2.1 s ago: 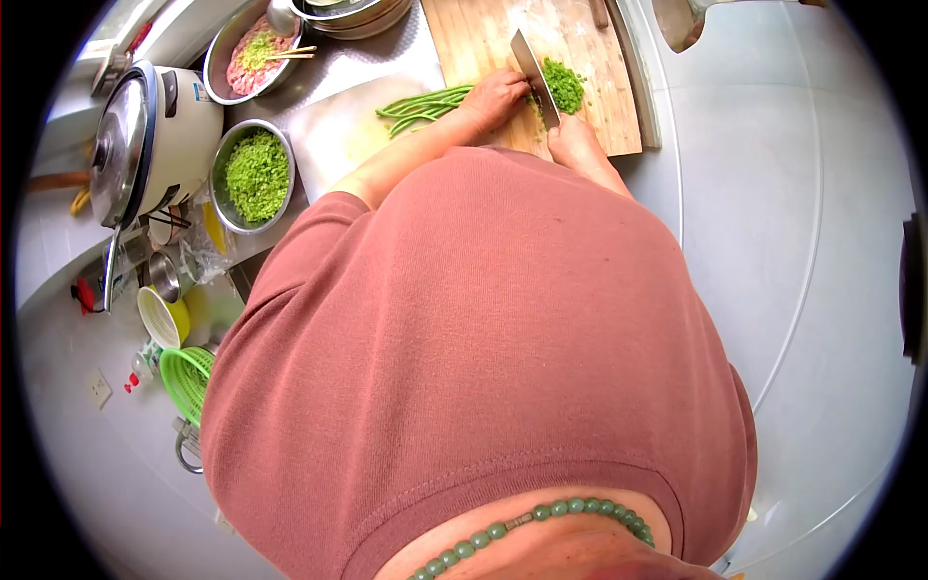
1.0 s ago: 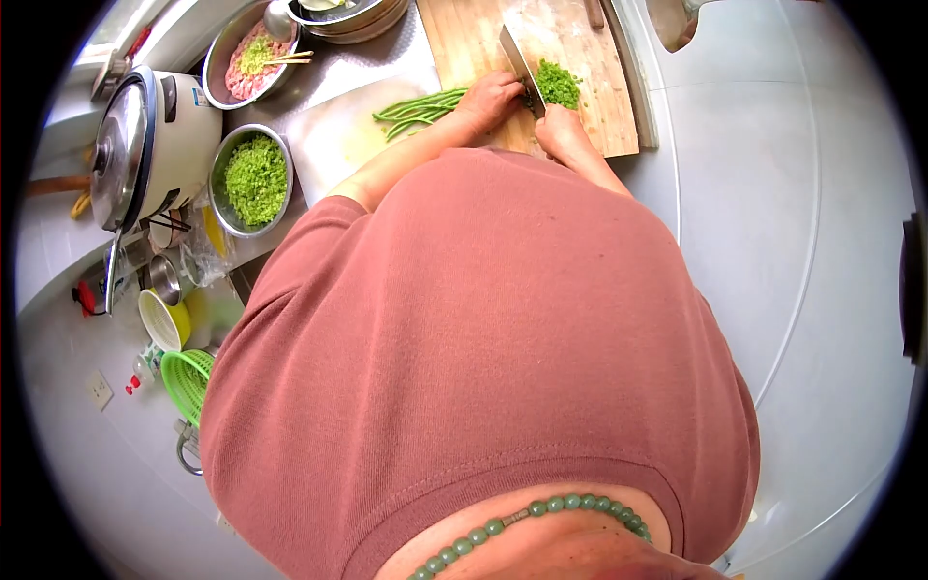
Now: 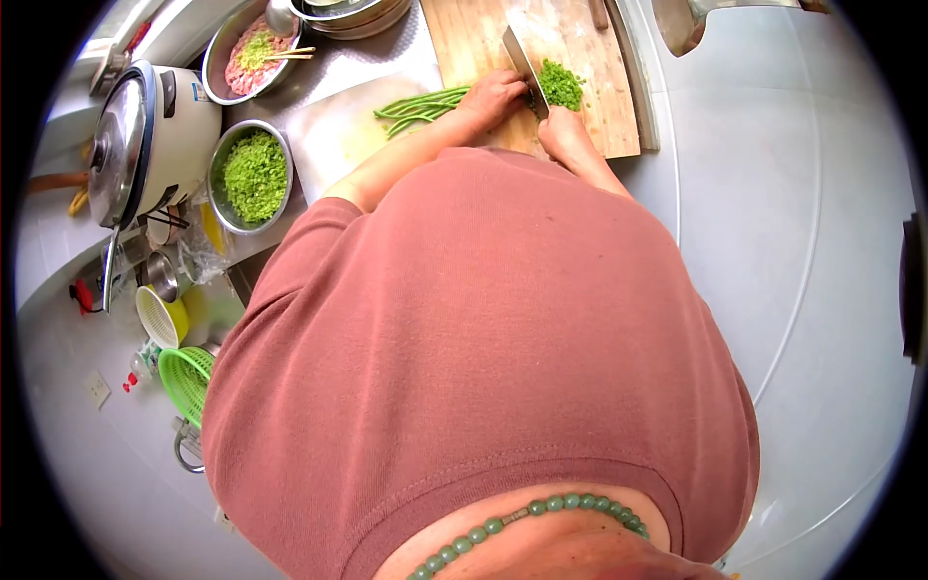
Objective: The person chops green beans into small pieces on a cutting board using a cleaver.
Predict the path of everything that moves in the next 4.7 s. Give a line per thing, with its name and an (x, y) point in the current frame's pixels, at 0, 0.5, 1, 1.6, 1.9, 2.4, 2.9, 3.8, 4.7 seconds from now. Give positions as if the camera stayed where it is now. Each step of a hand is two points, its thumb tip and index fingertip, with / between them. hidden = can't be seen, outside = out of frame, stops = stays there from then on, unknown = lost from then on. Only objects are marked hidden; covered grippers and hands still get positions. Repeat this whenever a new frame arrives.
right hand: (546, 117)/(545, 120) (545, 121)/(543, 121) (551, 133)/(552, 130) (546, 117)/(546, 123) (545, 119)/(545, 122) (554, 136)/(554, 135) (544, 116)/(545, 123) (551, 139)/(553, 136) (548, 128)/(545, 128)

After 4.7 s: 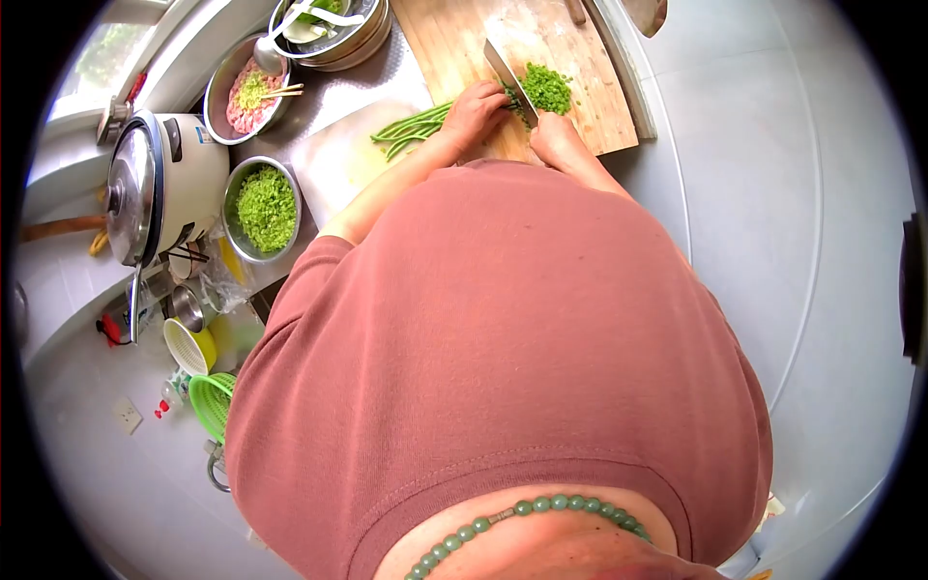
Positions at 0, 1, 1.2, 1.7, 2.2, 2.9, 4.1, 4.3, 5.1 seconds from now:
left hand: (505, 112)/(508, 100) (501, 85)/(492, 82) (500, 83)/(492, 81) (493, 87)/(492, 90) (506, 110)/(506, 94) (505, 109)/(511, 96) stops

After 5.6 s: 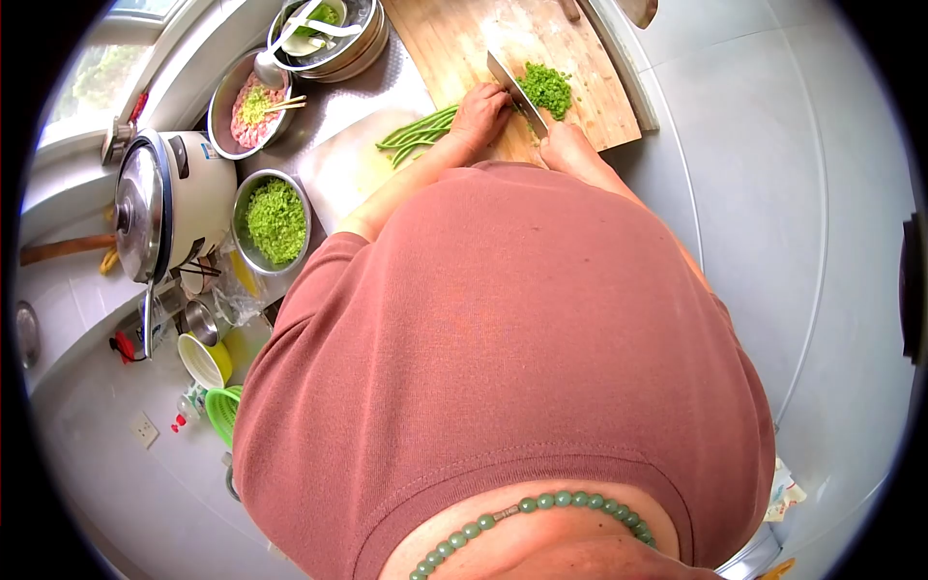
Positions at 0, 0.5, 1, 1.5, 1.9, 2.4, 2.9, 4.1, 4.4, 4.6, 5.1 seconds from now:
steel cleaver with wooden handle: (522, 100) (514, 92) (512, 91) (513, 91) (514, 94) (514, 89) (515, 90) (507, 87) (514, 91) (516, 94) (508, 88)
right hand: (547, 139)/(549, 136) (539, 131)/(540, 132) (534, 126)/(534, 113) (537, 133)/(541, 131) (534, 133)/(537, 137) (538, 128)/(540, 133) (539, 129)/(542, 134) (535, 126)/(537, 134) (541, 129)/(541, 132) (541, 132)/(544, 138) (536, 127)/(539, 141)

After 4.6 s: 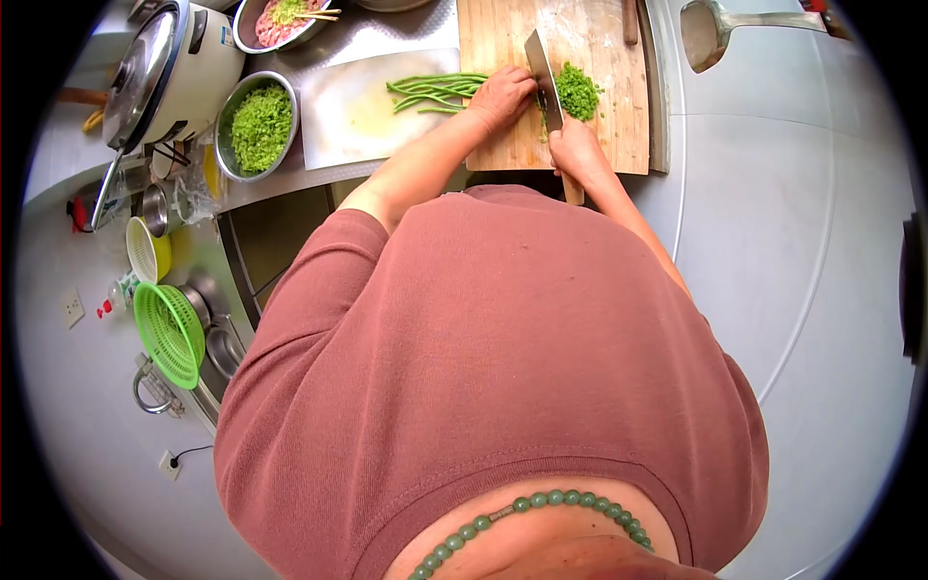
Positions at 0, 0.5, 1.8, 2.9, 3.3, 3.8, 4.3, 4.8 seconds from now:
right hand: (555, 130)/(556, 137) (552, 123)/(550, 139) (553, 123)/(551, 137) (576, 117)/(599, 101) (573, 117)/(595, 101) (569, 116)/(580, 98) (555, 113)/(568, 92) (560, 116)/(561, 113)

